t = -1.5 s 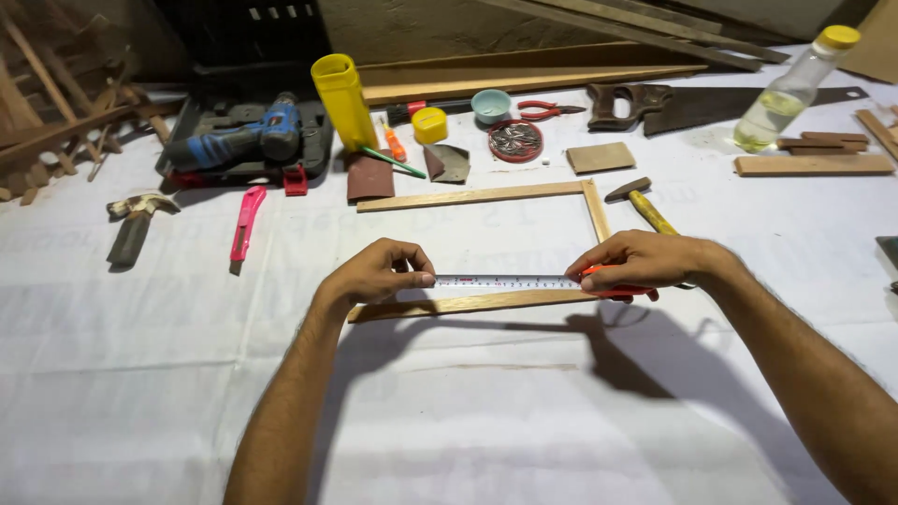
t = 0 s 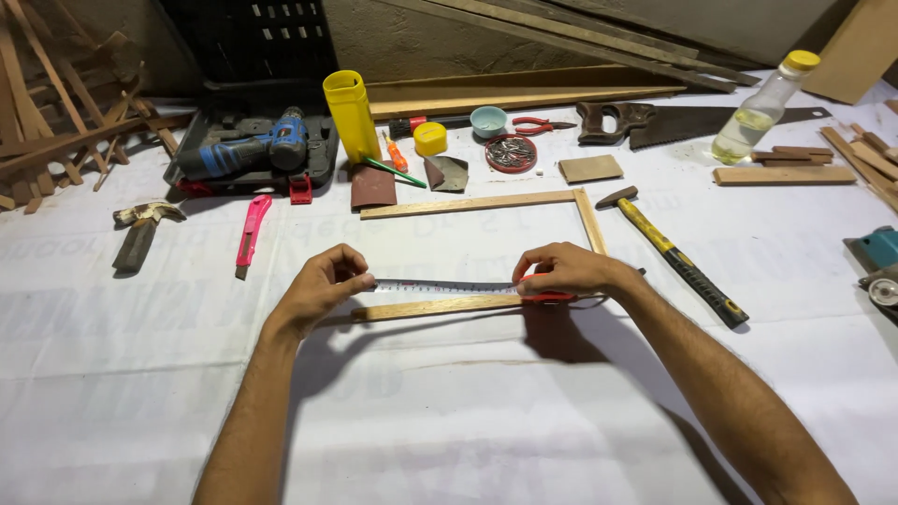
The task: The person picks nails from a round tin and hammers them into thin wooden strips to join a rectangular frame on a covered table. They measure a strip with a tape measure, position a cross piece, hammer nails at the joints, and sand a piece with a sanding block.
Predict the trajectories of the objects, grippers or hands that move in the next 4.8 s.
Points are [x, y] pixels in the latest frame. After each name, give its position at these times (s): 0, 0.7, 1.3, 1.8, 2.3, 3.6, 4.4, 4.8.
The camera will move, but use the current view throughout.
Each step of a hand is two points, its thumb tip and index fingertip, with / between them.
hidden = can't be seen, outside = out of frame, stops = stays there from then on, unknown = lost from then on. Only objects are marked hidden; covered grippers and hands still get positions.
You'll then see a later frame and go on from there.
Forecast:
orange tape measure: [547, 290] [578, 302] [726, 208] [726, 245] stops
left hand: [373, 283]/[365, 277] [575, 114]/[577, 138] [657, 185]/[643, 196] [621, 177]/[607, 184] [517, 163]/[511, 162] [515, 154]/[516, 148] [504, 167]/[498, 162] [497, 162]/[492, 158]
right hand: [520, 289]/[520, 285] [598, 260]/[558, 278] [703, 210]/[733, 200] [672, 217]/[695, 197] [548, 177]/[553, 167] [545, 164]/[542, 165] [523, 168]/[523, 171] [509, 182]/[514, 185]

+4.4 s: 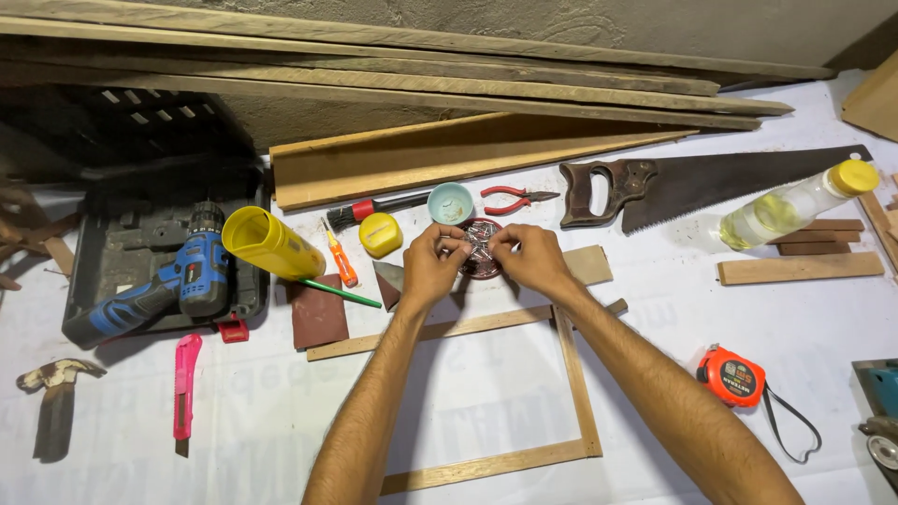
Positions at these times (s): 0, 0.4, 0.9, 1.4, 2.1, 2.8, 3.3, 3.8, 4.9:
hammer with yellow and black handle: [617, 310] [617, 310] [617, 310] [617, 310] [617, 310] [617, 310] [617, 310] [628, 299] [646, 383]
small metal nail: hidden hidden [479, 247] [497, 304] [605, 465] [584, 479] [584, 473] [584, 470] [576, 460]
left hand: [468, 249]/[461, 238] [459, 239]/[453, 231] [449, 249]/[446, 241] [497, 315]/[495, 302] [559, 492]/[563, 486] [529, 489]/[537, 488] [531, 494]/[536, 489] [584, 461]/[584, 446] [573, 446]/[573, 439]
right hand: [494, 247]/[494, 246] [477, 260]/[484, 260] [485, 246]/[484, 250] [504, 303]/[505, 309] [608, 476]/[617, 452] [594, 499]/[579, 472] [591, 493]/[579, 468] [653, 426]/[673, 394] outside/[641, 471]

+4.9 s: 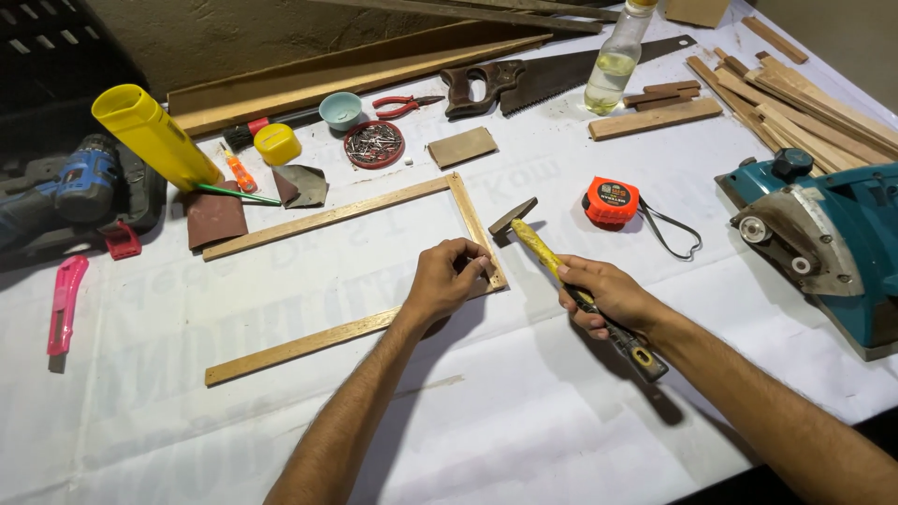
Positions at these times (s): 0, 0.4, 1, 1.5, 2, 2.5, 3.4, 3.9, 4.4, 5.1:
hammer with yellow and black handle: [575, 286] [577, 280] [576, 272] [594, 276] [581, 301] [587, 301] [586, 310] [582, 310] [589, 285] [604, 287]
left hand: [484, 259]/[484, 259] [484, 259]/[485, 259] [494, 265]/[493, 265] [498, 271]/[498, 269] [497, 277]/[497, 273] [501, 290]/[492, 276] [506, 290]/[481, 256] [505, 292]/[480, 257] [472, 253]/[464, 248] [337, 347]/[320, 331]
right hand: [562, 269]/[542, 268] [563, 262]/[546, 257] [564, 259]/[547, 253] [569, 273]/[556, 244] [558, 300]/[533, 256] [565, 300]/[538, 257] [566, 305]/[544, 265] [561, 313]/[539, 272] [571, 287]/[565, 254] [426, 318]/[416, 294]

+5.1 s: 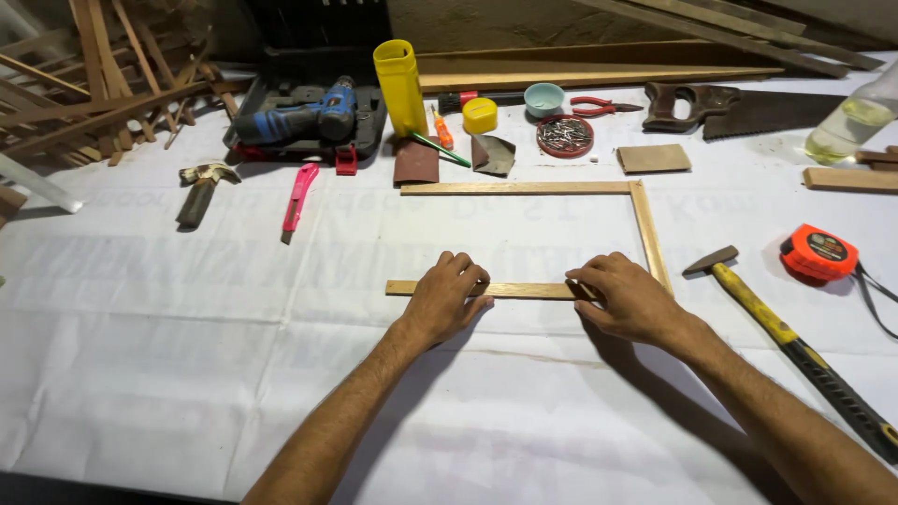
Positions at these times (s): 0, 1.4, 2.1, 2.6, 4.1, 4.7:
orange tape measure: [818, 254] [816, 240] [730, 173] [608, 173] [487, 197] [487, 196]
left hand: [492, 304]/[481, 285] [740, 234]/[734, 220] [711, 185]/[709, 158] [644, 181]/[616, 168] [509, 193]/[480, 204] [508, 193]/[482, 205]
right hand: [579, 305]/[573, 281] [784, 263]/[838, 207] [727, 175]/[738, 132] [650, 148]/[630, 159] [643, 196]/[652, 210] [646, 194]/[654, 206]

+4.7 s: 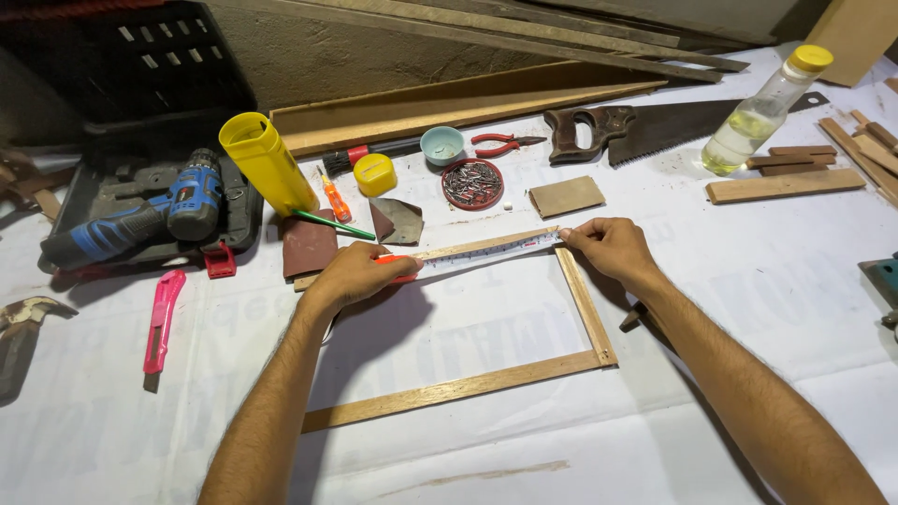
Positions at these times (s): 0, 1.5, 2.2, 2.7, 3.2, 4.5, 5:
orange tape measure: [394, 267] [277, 288] [370, 300] [466, 325] [700, 271] [776, 301] [776, 301]
hammer with yellow and black handle: [634, 320] [634, 320] [634, 320] [634, 320] [634, 320] [701, 361] [701, 351]
left hand: [416, 266]/[391, 276] [299, 286]/[276, 293] [393, 339]/[360, 291] [507, 376]/[462, 295] [724, 290]/[698, 248] [663, 295]/[653, 280] [577, 329]/[587, 298]
right hand: [565, 237]/[575, 246] [475, 239]/[488, 254] [459, 272]/[473, 281] [517, 358]/[497, 305] [714, 322]/[705, 267] [700, 367]/[709, 338] [703, 354]/[692, 341]

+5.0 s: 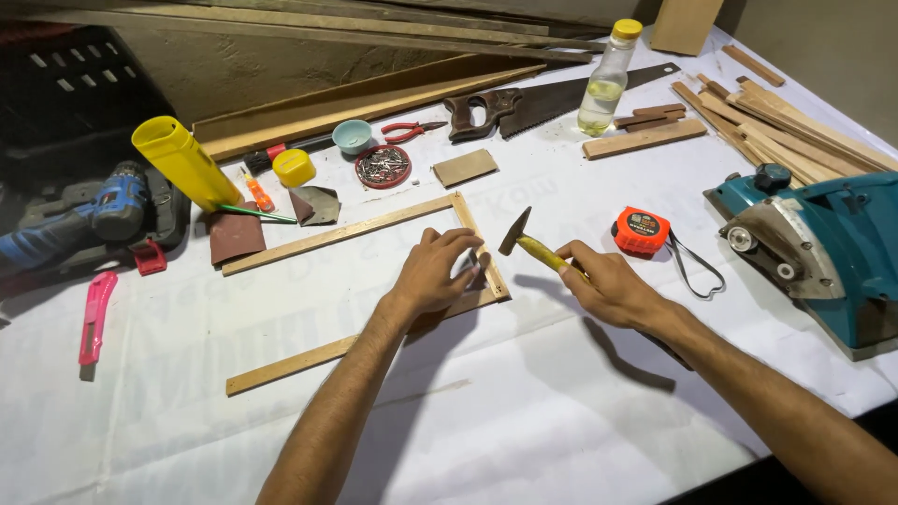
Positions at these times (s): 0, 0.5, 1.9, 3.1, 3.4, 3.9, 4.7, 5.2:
hammer with yellow and black handle: [584, 279] [567, 296] [583, 253] stops
left hand: [471, 271]/[477, 243] [482, 274]/[473, 265] [419, 268]/[414, 251] [523, 92]/[517, 86] [675, 63]/[667, 57] [803, 110]/[795, 108] [757, 153]/[771, 129] [850, 88]/[821, 100]
right hand: [564, 269]/[561, 264] [551, 294]/[535, 269] [485, 273]/[490, 252] [605, 99]/[606, 97] [748, 75]/[745, 76] [861, 122]/[856, 125] [800, 185]/[797, 178] [875, 116]/[870, 105]

